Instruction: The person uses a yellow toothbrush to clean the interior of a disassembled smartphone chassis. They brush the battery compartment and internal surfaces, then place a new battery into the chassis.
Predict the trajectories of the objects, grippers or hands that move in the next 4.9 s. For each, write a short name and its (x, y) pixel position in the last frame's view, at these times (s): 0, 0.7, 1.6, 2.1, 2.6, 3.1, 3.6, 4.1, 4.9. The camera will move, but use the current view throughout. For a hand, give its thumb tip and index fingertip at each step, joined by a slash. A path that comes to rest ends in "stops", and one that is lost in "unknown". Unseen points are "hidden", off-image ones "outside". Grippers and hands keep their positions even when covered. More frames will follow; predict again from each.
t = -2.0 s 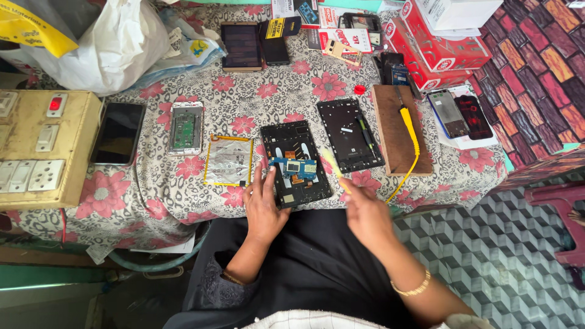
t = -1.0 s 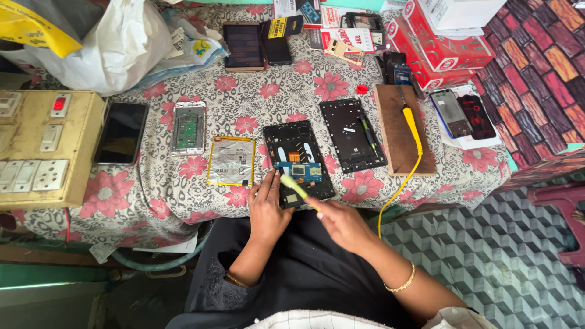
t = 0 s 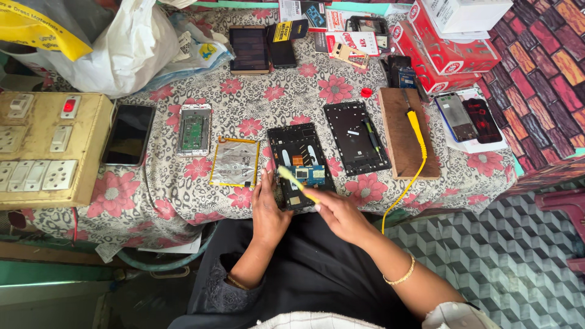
yellow toothbrush: (306, 192) (312, 208) (338, 190) (351, 179) (344, 181) (326, 205) (341, 183) (340, 180) (314, 186)
right hand: (318, 206)/(305, 189) (324, 219)/(310, 203) (351, 200)/(339, 188) (359, 190)/(349, 178) (352, 191)/(343, 176) (340, 212)/(323, 198) (353, 197)/(339, 182) (352, 194)/(339, 176) (331, 201)/(321, 182)

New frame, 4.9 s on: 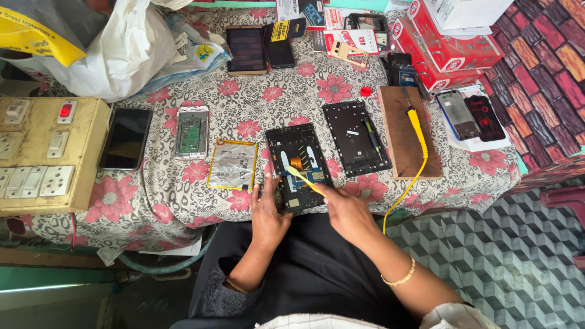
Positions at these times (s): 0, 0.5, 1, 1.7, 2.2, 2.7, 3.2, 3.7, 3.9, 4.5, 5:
yellow toothbrush: (314, 186) (315, 178) (337, 164) (302, 185) (311, 206) (338, 201) (340, 216) stops
blue circuit board: (304, 177) (304, 177) (304, 177) (304, 177) (304, 177) (304, 177) (306, 175) (305, 180) (306, 177) (301, 160) (296, 153)
left hand: (289, 210)/(266, 173) (289, 210)/(266, 173) (289, 209)/(267, 173) (289, 207)/(265, 174) (290, 208)/(262, 175) (292, 218)/(266, 167) (272, 190)/(282, 176) (275, 189)/(282, 179) (277, 187)/(280, 176) (275, 166)/(273, 162) (269, 160)/(270, 161)
right hand: (331, 201)/(321, 183) (334, 195)/(319, 175) (355, 182)/(342, 164) (321, 201)/(308, 182) (327, 211)/(313, 200) (352, 213)/(342, 197) (355, 221)/(345, 211) stops

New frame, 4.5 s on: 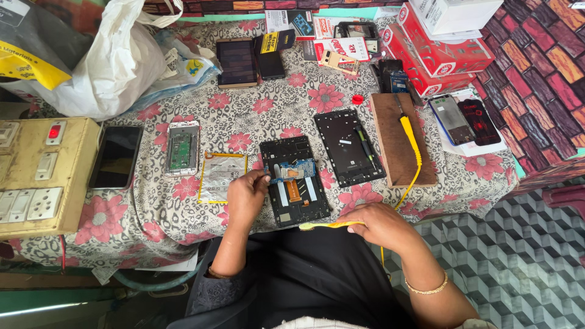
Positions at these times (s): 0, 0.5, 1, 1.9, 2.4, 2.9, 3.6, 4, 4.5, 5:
yellow toothbrush: (335, 225) (334, 226) (335, 222) (334, 221) (334, 222) (334, 225) (334, 225) (339, 210) (335, 190) (335, 192)
blue circuit board: (294, 171) (290, 164) (287, 147) stops
left hand: (268, 177)/(267, 173) (262, 172)/(263, 172) (261, 148)/(261, 148) (269, 153)/(259, 142) (277, 155)/(279, 146) (294, 165)/(289, 149) (291, 163)/(290, 146) (284, 164)/(264, 139) (267, 171)/(256, 152) (268, 172)/(260, 153)
right hand: (350, 230)/(340, 221) (349, 230)/(339, 222) (350, 227)/(341, 219) (347, 226)/(338, 217) (348, 227)/(338, 218) (348, 227)/(338, 220) (349, 229)/(338, 221) (356, 219)/(345, 207) (352, 202)/(343, 188) (349, 203)/(339, 190)

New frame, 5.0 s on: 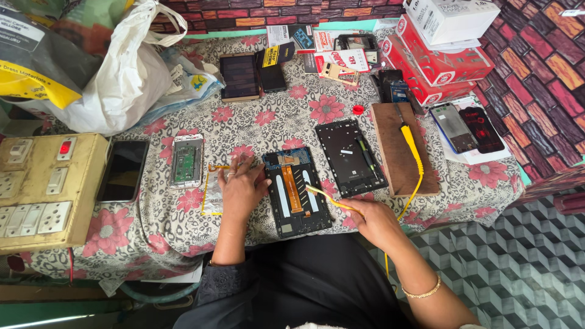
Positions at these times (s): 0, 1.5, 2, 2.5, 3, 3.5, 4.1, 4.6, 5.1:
yellow toothbrush: (336, 203) (336, 203) (337, 203) (352, 184) (346, 200) (347, 199) (351, 186) (356, 184) (361, 179)
black device chassis with orange ribbon cable: (296, 192) (296, 192) (296, 192) (296, 192) (296, 192) (296, 192) (303, 188) (284, 207) (262, 194)
blue circuit board: (289, 158) (289, 158) (289, 158) (289, 158) (289, 158) (289, 158) (296, 155) (309, 179) (291, 216)
left hand: (270, 183)/(262, 165) (305, 180)/(298, 155) (316, 174)/(309, 150) (304, 160)/(298, 142) (312, 229)/(292, 183) (305, 244)/(300, 197) (312, 226)/(321, 236) (256, 229)/(257, 226) (229, 164)/(230, 160)
right hand: (351, 213)/(340, 200) (352, 213)/(340, 201) (351, 215)/(340, 202) (364, 199)/(354, 182) (359, 209)/(348, 195) (362, 205)/(351, 192) (366, 198)/(359, 182) (370, 196)/(364, 181) (373, 194)/(368, 177)

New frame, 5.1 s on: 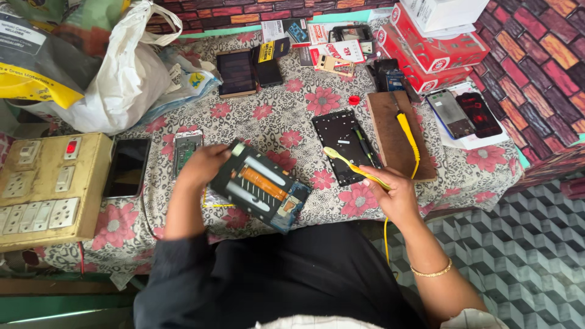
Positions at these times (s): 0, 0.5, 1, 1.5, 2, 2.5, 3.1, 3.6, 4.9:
yellow toothbrush: (355, 168) (350, 169) (337, 188) (335, 202) (340, 188) (335, 196) (319, 196) (303, 203) (307, 195)
black device chassis with orange ribbon cable: (261, 186) (287, 167) stops
blue circuit board: (290, 207) (293, 196) stops
left hand: (228, 156)/(229, 152) (285, 123)/(285, 120) (265, 211)/(260, 169) (276, 210)/(269, 183) (277, 211)/(270, 185) (277, 211)/(269, 183) (275, 214)/(266, 180) (273, 214)/(259, 171) (273, 215)/(256, 170)
right hand: (367, 182)/(362, 166) (364, 183)/(358, 166) (355, 197)/(342, 184) (350, 207)/(335, 196) (360, 198)/(347, 185) (351, 205)/(338, 191) (333, 211)/(319, 198) (320, 213)/(304, 200) (322, 207)/(310, 194)

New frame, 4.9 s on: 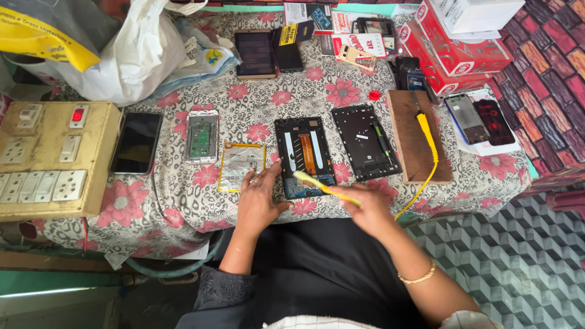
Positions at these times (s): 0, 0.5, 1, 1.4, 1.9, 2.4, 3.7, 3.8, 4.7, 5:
yellow toothbrush: (326, 189) (373, 181) (369, 177) (369, 182) (373, 201) (347, 208) (320, 205) (326, 220) (321, 197) (343, 196)
left hand: (291, 207)/(278, 160) (295, 203)/(290, 179) (296, 204)/(289, 181) (296, 204)/(289, 181) (295, 205)/(290, 182) (294, 204)/(294, 189) (259, 195)/(266, 169) (257, 195)/(263, 168) (260, 186)/(264, 178) (259, 186)/(265, 179)
right hand: (341, 203)/(330, 189) (385, 193)/(374, 179) (383, 193)/(371, 177) (380, 194)/(371, 180) (394, 207)/(379, 195) (362, 214)/(350, 203) (339, 217)/(325, 204) (345, 222)/(331, 213) (340, 213)/(328, 197) (363, 206)/(353, 194)

